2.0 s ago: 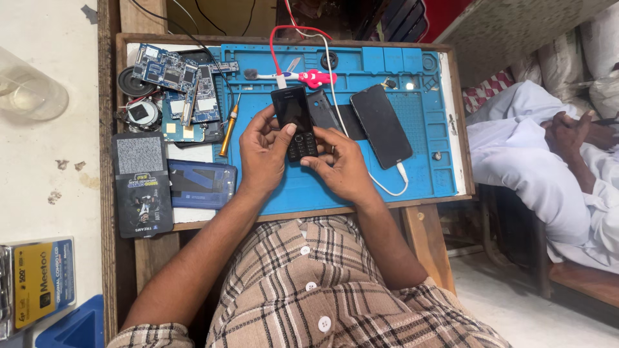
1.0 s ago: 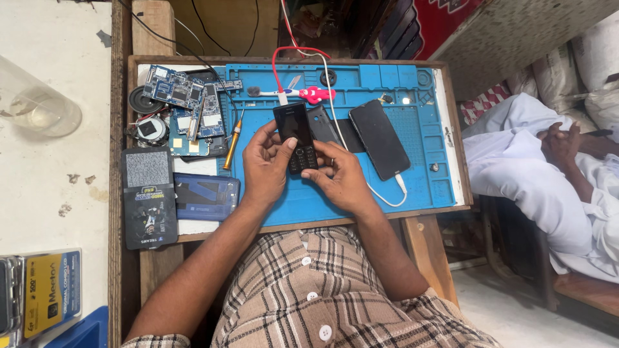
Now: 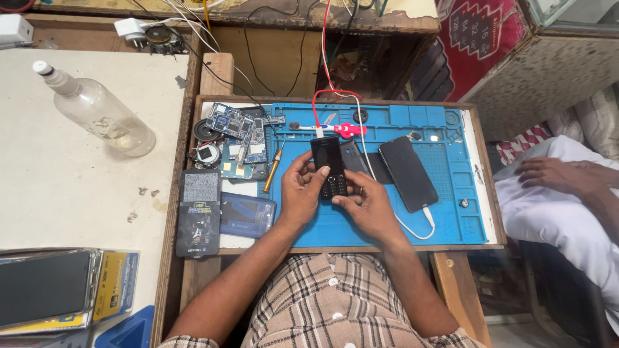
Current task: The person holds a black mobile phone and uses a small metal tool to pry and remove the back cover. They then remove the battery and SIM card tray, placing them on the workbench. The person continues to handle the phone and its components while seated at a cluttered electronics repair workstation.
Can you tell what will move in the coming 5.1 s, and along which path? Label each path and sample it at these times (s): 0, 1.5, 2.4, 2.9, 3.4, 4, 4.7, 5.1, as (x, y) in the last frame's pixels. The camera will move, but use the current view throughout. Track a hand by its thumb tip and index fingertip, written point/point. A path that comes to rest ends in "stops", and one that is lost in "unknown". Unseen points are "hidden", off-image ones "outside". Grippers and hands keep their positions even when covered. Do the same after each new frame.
left hand: (326, 170)/(320, 152) (325, 169)/(320, 151) (325, 168)/(320, 150) (326, 167)/(320, 150) (327, 167)/(327, 160) (327, 166)/(324, 168) stops

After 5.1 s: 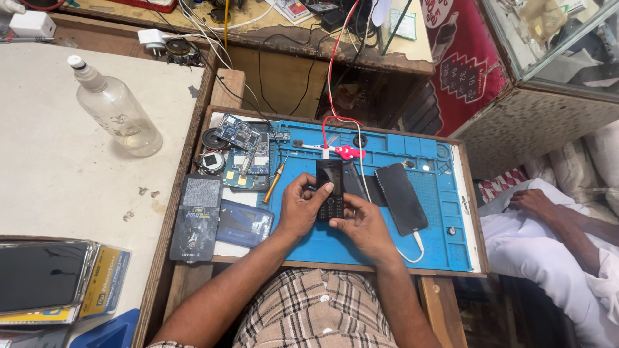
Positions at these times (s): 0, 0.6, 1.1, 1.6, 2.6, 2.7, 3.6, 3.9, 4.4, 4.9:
black keypad phone: (330, 189) (329, 189) (330, 190) (330, 191) (330, 192) (330, 192) (333, 189) (332, 190) (336, 200) (335, 202)
left hand: (329, 186)/(325, 189) (329, 185)/(325, 189) (328, 185)/(325, 189) (329, 185)/(325, 189) (330, 187)/(324, 192) (330, 187)/(325, 192) (335, 192)/(331, 184) (348, 210)/(333, 174) (341, 222)/(347, 218) (346, 218)/(347, 206)
right hand: (330, 223)/(331, 196) (330, 223)/(331, 196) (331, 223)/(332, 196) (331, 223)/(332, 197) (333, 227)/(333, 198) (332, 227)/(333, 197) (334, 225)/(337, 194) (336, 227)/(343, 192) (330, 229)/(348, 196) (331, 229)/(347, 198)

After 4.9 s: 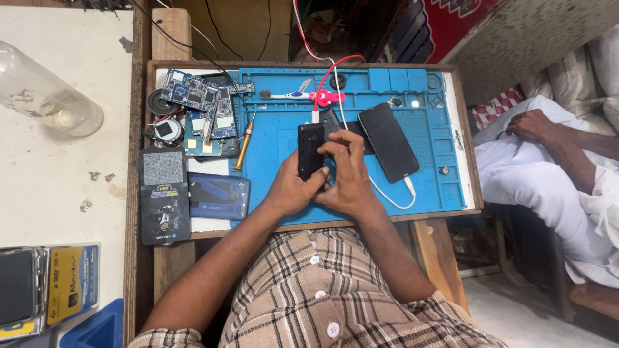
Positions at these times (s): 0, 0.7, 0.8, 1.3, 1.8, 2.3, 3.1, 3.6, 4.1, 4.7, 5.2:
black keypad phone: (310, 154) (311, 153) (312, 153) (310, 154) (308, 154) (307, 154) (296, 149) (307, 151) stops
black phone battery: (311, 160) (311, 160) (312, 160) (318, 161) (320, 160) (314, 162) (325, 178) stops
left hand: (325, 170)/(325, 157) (325, 169)/(324, 156) (325, 170)/(326, 158) (327, 166)/(324, 153) (291, 149)/(322, 151) (289, 150)/(318, 162) (284, 143)/(313, 139) (315, 157)/(317, 142) (315, 156)/(318, 144) (314, 154)/(319, 145) (311, 150)/(319, 144)
right hand: (310, 184)/(323, 148) (313, 185)/(324, 147) (311, 184)/(325, 148) (302, 189)/(330, 148) (318, 168)/(323, 150) (312, 177)/(314, 148) (308, 194)/(314, 170) (310, 187)/(312, 167) (309, 188)/(312, 168) (308, 188)/(317, 174) (308, 188)/(317, 172)

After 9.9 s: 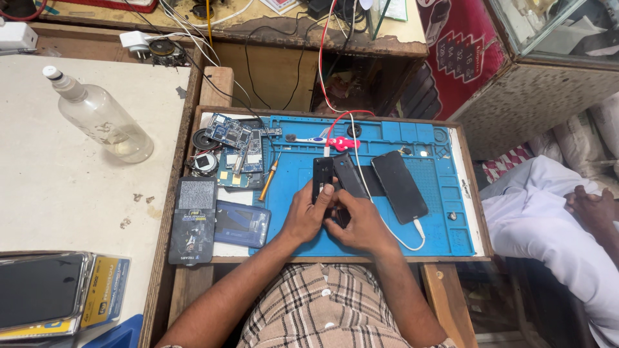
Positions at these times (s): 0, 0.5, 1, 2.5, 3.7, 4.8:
black phone battery: (341, 216) (342, 216) (341, 216) (339, 203) (322, 198) (329, 200)
left hand: (331, 186)/(335, 182) (331, 187)/(336, 184) (332, 187)/(336, 183) (312, 186)/(340, 185) (315, 184)/(329, 180) (337, 206)/(342, 188)
right hand: (327, 223)/(334, 205) (328, 223)/(333, 204) (327, 223)/(334, 208) (349, 199)/(351, 190) (318, 226)/(323, 187) (327, 228)/(340, 189)

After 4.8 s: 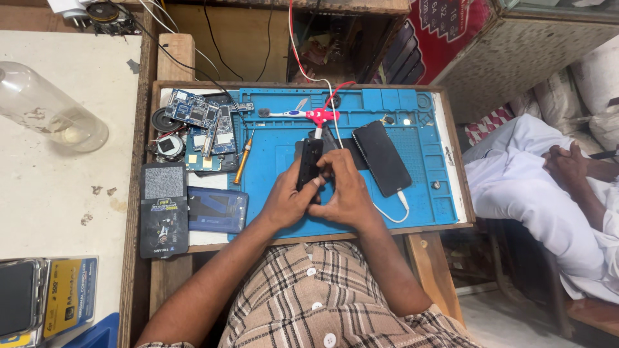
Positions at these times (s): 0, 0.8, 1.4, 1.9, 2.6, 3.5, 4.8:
left hand: (318, 181)/(322, 161) (316, 177)/(319, 156) (313, 179)/(317, 153) (311, 176)/(316, 154) (313, 174)/(316, 150) (317, 171)/(317, 155) (317, 170)/(320, 157)

